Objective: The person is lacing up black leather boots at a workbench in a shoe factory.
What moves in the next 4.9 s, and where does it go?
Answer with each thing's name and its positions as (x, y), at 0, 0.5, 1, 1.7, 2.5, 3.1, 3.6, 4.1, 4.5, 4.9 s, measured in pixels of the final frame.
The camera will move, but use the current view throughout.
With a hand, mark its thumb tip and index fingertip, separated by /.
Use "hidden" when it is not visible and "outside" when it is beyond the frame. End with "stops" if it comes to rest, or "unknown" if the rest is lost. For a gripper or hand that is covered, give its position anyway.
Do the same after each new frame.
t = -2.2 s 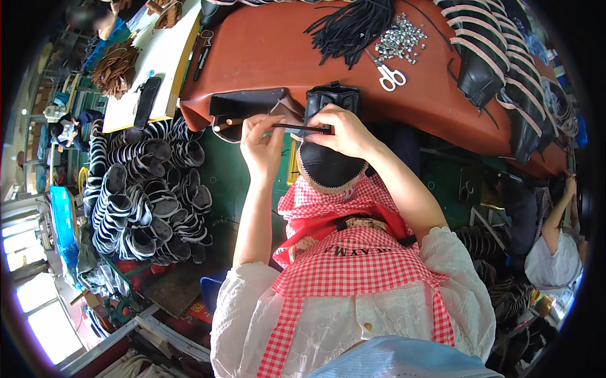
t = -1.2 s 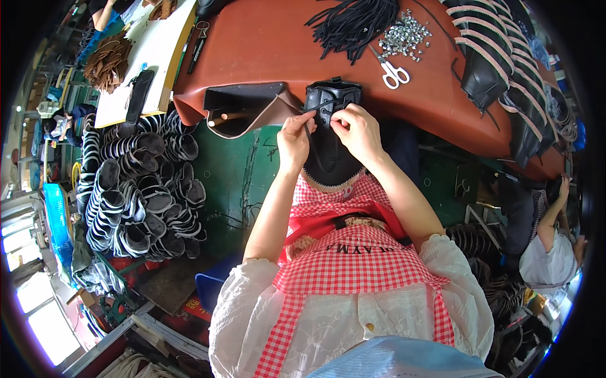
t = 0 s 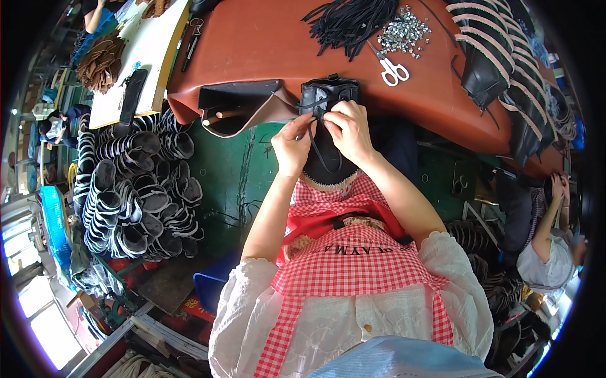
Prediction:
black leather boot upper: (329, 134) (327, 133) (330, 135) (326, 132) (337, 134) (345, 139) (335, 136) (336, 135) (333, 140) (331, 140)
black shoelace: (315, 123) (312, 122) (318, 115) (309, 117) (416, 146) (368, 131) (354, 127) (356, 123) (295, 109) (302, 120)
left hand: (314, 125)/(309, 115) (312, 121)/(309, 115) (304, 120)/(303, 115) (308, 117)/(305, 114) (398, 141)/(401, 136) (349, 107)/(350, 101) (333, 111)/(332, 105) (332, 113)/(332, 108) (227, 121)/(225, 116) (291, 128)/(285, 111)
right hand: (327, 123)/(326, 119) (325, 121)/(325, 117) (398, 103)/(401, 102) (322, 119)/(323, 117) (433, 152)/(434, 148) (382, 119)/(386, 115) (351, 114)/(356, 109) (352, 110)/(357, 105) (327, 107)/(326, 99) (302, 117)/(305, 116)

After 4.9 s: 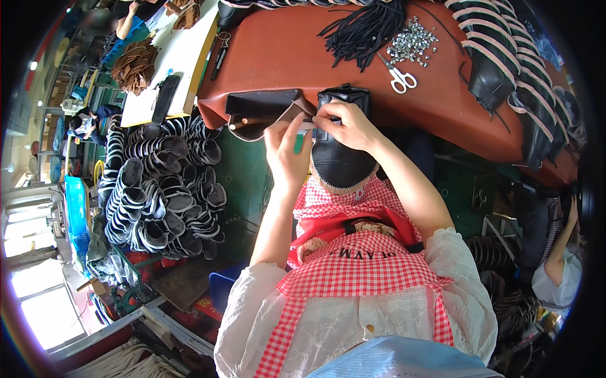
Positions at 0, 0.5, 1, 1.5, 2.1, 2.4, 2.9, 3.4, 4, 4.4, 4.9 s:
black shoelace: (316, 125) (335, 115) (335, 112) (338, 106) (353, 123) (347, 127) (348, 123) (341, 121) (336, 125) (334, 125) (333, 111)
left hand: (307, 132)/(301, 116) (328, 114)/(328, 108) (331, 110)/(328, 101) (326, 113)/(323, 103) (344, 127)/(346, 121) (343, 127)/(348, 120) (346, 123)/(349, 116) (336, 131)/(339, 126) (326, 139)/(332, 132) (330, 140)/(329, 135) (326, 111)/(326, 104)
right hand: (317, 122)/(320, 122) (350, 108)/(348, 104) (343, 108)/(341, 102) (358, 99)/(359, 95) (334, 99)/(333, 88) (331, 87)/(335, 83) (337, 84)/(332, 81) (353, 103)/(352, 98) (352, 106)/(355, 101) (344, 109)/(346, 103) (345, 105)/(344, 100)

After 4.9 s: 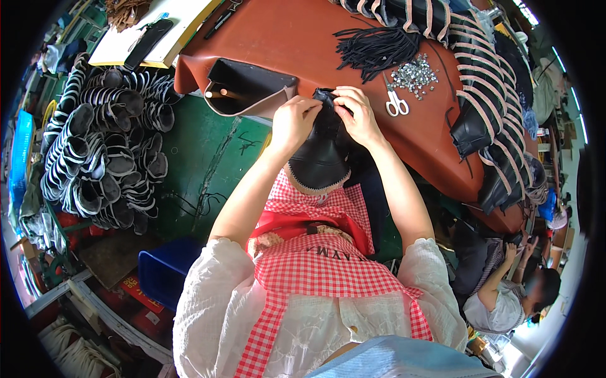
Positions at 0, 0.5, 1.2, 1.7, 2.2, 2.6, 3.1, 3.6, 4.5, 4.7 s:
black shoelace: (323, 111) (329, 115) (330, 120) (357, 108) (340, 121) (342, 132) (346, 124) (343, 126) (301, 131) (308, 136)
left hand: (317, 109)/(318, 102) (323, 110)/(321, 108) (326, 108)/(331, 100) (353, 108)/(355, 101) (348, 102)/(348, 99) (343, 115)/(342, 114) (350, 116)/(348, 115) (354, 105)/(354, 103) (319, 120)/(299, 109) (304, 125)/(295, 125)
right hand: (335, 109)/(336, 104) (335, 109)/(336, 104) (358, 116)/(357, 105) (344, 124)/(349, 117) (346, 125)/(348, 122) (347, 130)/(349, 126) (358, 125)/(360, 121) (360, 126)/(365, 126) (391, 105)/(400, 100) (394, 105)/(402, 97)

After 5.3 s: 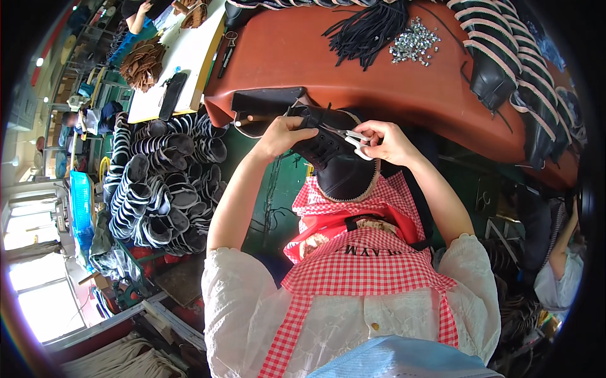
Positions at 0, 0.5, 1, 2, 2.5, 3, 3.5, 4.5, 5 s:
black leather boot upper: (339, 154) (338, 154) (336, 154) (308, 53) (301, 56) (301, 68) (304, 74) (364, 144) (361, 156)
black shoelace: (324, 145) (322, 145) (322, 144) (300, 89) (297, 96) (291, 101) (290, 107) (353, 146) (352, 158)
white-handled scissors: (352, 140) (347, 139) (360, 134) (350, 149) (346, 150) (370, 68) stops
small silver metal stud: hidden hidden hidden hidden hidden hidden (422, 63) (344, 117) (347, 139)
left hand: (314, 133)/(314, 133) (315, 134)/(316, 133) (315, 135)/(302, 138) (317, 110)/(305, 90) (321, 115)/(310, 96) (308, 120)/(295, 97) (295, 125)/(289, 106) (335, 134)/(334, 128) (346, 151)/(336, 148)
right hand: (362, 152)/(356, 133) (357, 150)/(349, 133) (363, 145)/(357, 134) (350, 169)/(350, 152) (346, 166)/(346, 153) (372, 81)/(376, 73) (422, 66)/(427, 62) (353, 119)/(348, 114) (354, 140)/(354, 133)

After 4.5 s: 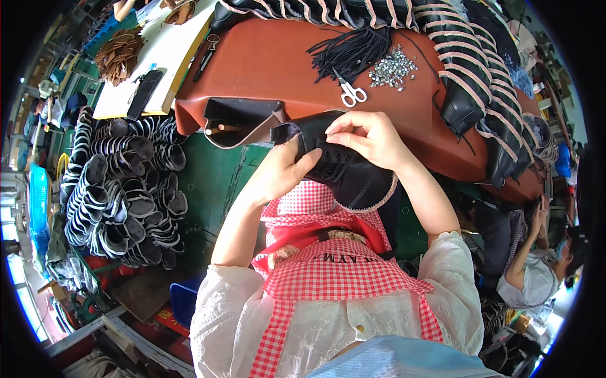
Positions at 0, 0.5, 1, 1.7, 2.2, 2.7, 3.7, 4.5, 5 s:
black leather boot upper: (343, 163) (342, 172) (343, 178) (275, 100) (302, 89) (280, 87) (286, 73) (293, 74) (306, 79)
black shoelace: (330, 164) (331, 176) (326, 178) (250, 121) (272, 117) (259, 117) (280, 113) (298, 122) (308, 129)
small silver metal stud: (327, 136) (329, 157) (322, 153) hidden hidden hidden hidden hidden hidden
small silver metal stud: hidden hidden hidden hidden hidden (379, 100) (323, 135) (321, 144) (326, 152)
left hand: (316, 152)/(312, 145) (327, 169)/(314, 165) (318, 166)/(310, 161) (231, 136)/(253, 119) (251, 131)/(278, 114) (239, 134)/(266, 116) (300, 141)/(284, 118) (316, 150)/(302, 130) (317, 160)/(305, 137)
right hand: (336, 138)/(331, 133) (335, 159)/(337, 152) (341, 147)/(342, 136) (403, 87)/(407, 90) (394, 89)/(399, 89) (381, 101)/(382, 98) (329, 138)/(322, 132) (323, 147)/(325, 143) (325, 154)/(330, 144)

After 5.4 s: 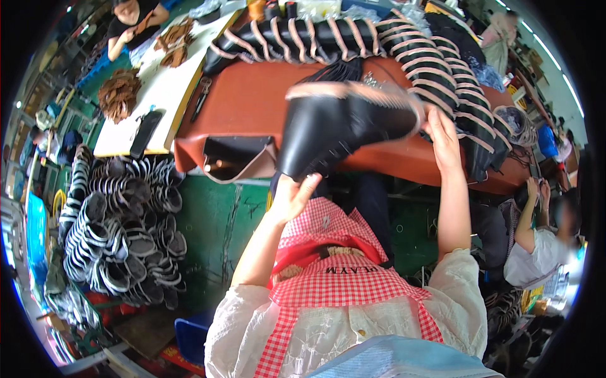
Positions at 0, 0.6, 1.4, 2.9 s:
black leather boot upper: (341, 121) (424, 29) (372, 42) (372, 42)
left hand: (318, 177)/(318, 162) (318, 118)/(315, 106) (317, 127)/(318, 117) (391, 176)/(397, 184)
right hand: (426, 112)/(411, 107) (411, 39)/(417, 33) (375, 30)/(377, 29) (405, 35)/(415, 31)

